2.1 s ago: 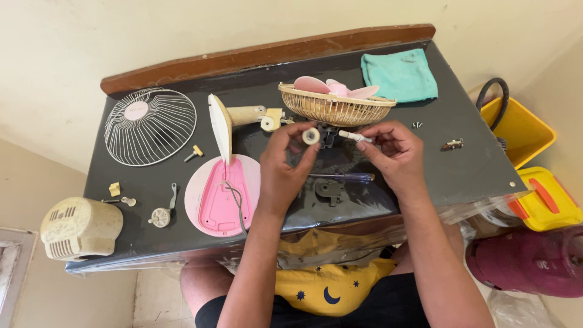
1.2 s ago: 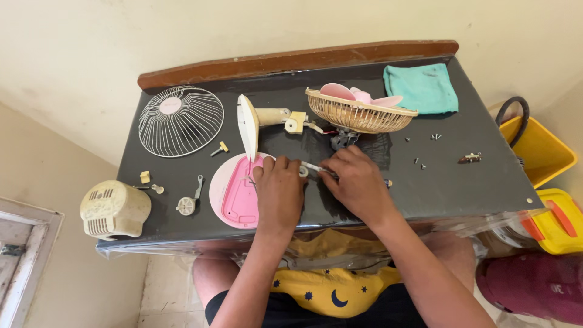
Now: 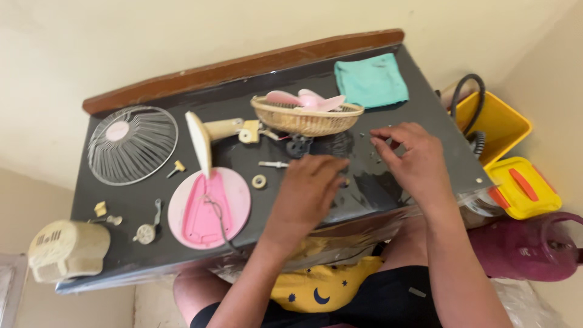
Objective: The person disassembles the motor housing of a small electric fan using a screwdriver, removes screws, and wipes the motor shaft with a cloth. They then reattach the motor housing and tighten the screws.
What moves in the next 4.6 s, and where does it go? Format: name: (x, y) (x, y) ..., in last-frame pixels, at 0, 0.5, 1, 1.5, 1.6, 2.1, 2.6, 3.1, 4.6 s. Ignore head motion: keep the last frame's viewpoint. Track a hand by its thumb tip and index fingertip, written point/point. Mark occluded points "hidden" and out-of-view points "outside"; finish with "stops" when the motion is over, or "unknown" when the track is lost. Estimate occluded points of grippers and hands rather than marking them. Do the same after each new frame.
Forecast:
teal cloth: (372, 82) (372, 82) (369, 79) (401, 57) (438, 32) outside (384, 252) (323, 251) (350, 195)
left hand: (341, 182)/(346, 161) (381, 131)/(379, 110) (369, 107)/(368, 102) (422, 62)/(421, 51) (448, 44)/(449, 29) (542, 106)/(559, 89) (363, 248)/(366, 236) (301, 240)/(303, 235) (283, 191)/(281, 174)
right hand: (374, 143)/(375, 131) (406, 102)/(402, 85) (402, 95)/(404, 91) (456, 54)/(457, 50) (488, 36)/(493, 28) outside (414, 217)/(415, 207) (350, 225)/(353, 214) (350, 166)/(343, 150)

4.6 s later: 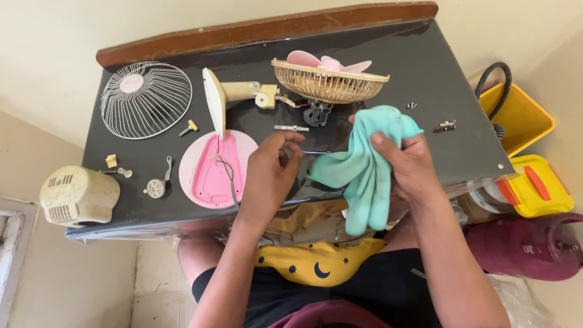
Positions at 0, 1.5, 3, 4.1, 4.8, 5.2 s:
teal cloth: (369, 164) (335, 140) (329, 122) (325, 125) (326, 128) (325, 130)
left hand: (299, 156)/(298, 138) (310, 127)/(308, 108) (310, 120)/(307, 105) stops
right hand: (372, 135)/(365, 118) (338, 138)/(326, 130) (323, 143)/(319, 120) (325, 129)/(320, 115) (329, 123)/(333, 124) (324, 134)/(323, 125)

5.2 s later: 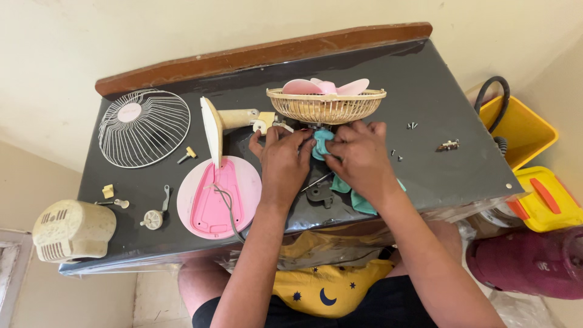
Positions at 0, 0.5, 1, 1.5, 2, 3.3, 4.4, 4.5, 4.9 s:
teal cloth: (328, 155) (329, 158) (361, 166) (398, 156) (405, 147) (431, 79) (417, 70) (408, 70) (408, 70)
left hand: (313, 143)/(312, 134) (310, 143)/(311, 133) (305, 143)/(304, 134) (380, 190)/(366, 143) (411, 116)/(411, 107) (416, 103)/(427, 71) (427, 119)/(445, 88) (439, 131)/(464, 105) (363, 164)/(386, 149)
right hand: (327, 159)/(326, 150) (331, 161)/(328, 151) (364, 137)/(364, 127) (422, 128)/(417, 121) (426, 148)/(438, 92) (435, 78)/(439, 61) (443, 91)/(434, 71) (448, 84)/(438, 69) (462, 66)/(449, 59)

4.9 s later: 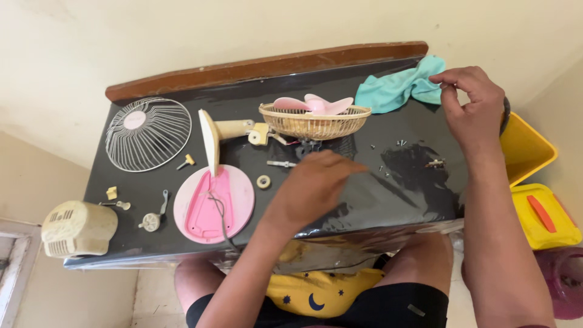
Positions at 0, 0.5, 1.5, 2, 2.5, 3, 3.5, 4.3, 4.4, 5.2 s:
cream plastic gear: (263, 182) (263, 182) (265, 176) (283, 172) (284, 174) (287, 177) (290, 179) (295, 182) (295, 183) (305, 185)
white plastic shaft: (282, 164) (282, 164) (282, 160) (311, 164) (321, 165) (317, 171) (314, 174) (309, 178) (309, 178) (303, 185)
left hand: (345, 179)/(366, 166) (260, 190)/(255, 164) (266, 189)/(258, 168) (286, 184)/(275, 165) (289, 186)/(276, 165) (289, 188)/(283, 169) (293, 192)/(285, 169) (298, 196)/(290, 172) (299, 196)/(291, 173) (305, 200)/(300, 177)
right hand: (448, 86)/(436, 80) (320, 176)/(316, 165) (297, 172)/(299, 167) (327, 171)/(326, 161) (338, 168)/(337, 159) (334, 173)/(333, 164) (331, 175)/(328, 167) (323, 181)/(322, 172) (323, 182)/(322, 173) (316, 188)/(315, 179)

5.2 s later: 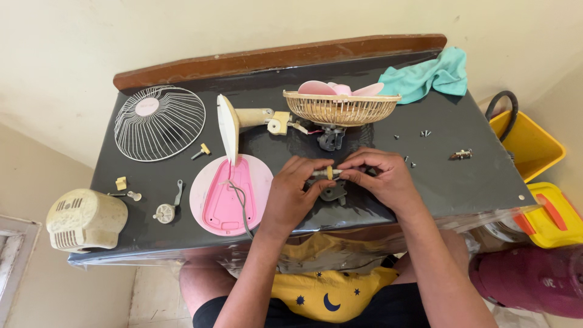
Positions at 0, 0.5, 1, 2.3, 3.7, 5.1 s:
cream plastic gear: (330, 173) (329, 170) (331, 170) (357, 138) (354, 137) (334, 122)
white plastic shaft: (328, 173) (327, 171) (329, 171) (354, 138) (351, 137) (336, 122)
fan head with motor, cream grille and pink blades: (341, 107) (341, 107) (341, 107) (339, 106) (337, 101) (325, 75)
left hand: (335, 186)/(330, 162) (329, 180)/(325, 157) (328, 177)/(328, 162) (328, 153)/(319, 129) (322, 150)/(316, 130) (324, 144)/(311, 120)
right hand: (343, 175)/(342, 166) (342, 176)/(342, 165) (344, 176)/(344, 167) (367, 142)/(373, 142) (366, 141)/(369, 134) (345, 123)/(346, 113)

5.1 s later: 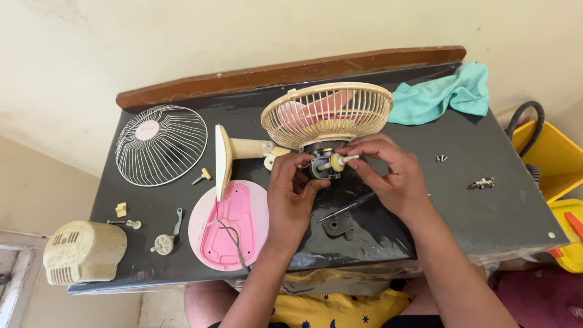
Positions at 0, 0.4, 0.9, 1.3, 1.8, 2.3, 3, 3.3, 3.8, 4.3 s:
cream plastic gear: (337, 162) (336, 166) (336, 166) (330, 173) (325, 173) stops
white plastic shaft: (339, 162) (340, 165) (341, 165) (335, 171) (331, 172) stops
right hand: (349, 164)/(350, 154) (346, 167)/(345, 153) (345, 168)/(343, 154) (337, 177)/(336, 163) (343, 174)/(337, 158) (338, 179)/(334, 169) (337, 181)/(334, 171) (332, 181)/(338, 171) (335, 178)/(338, 167) (339, 175)/(337, 165)

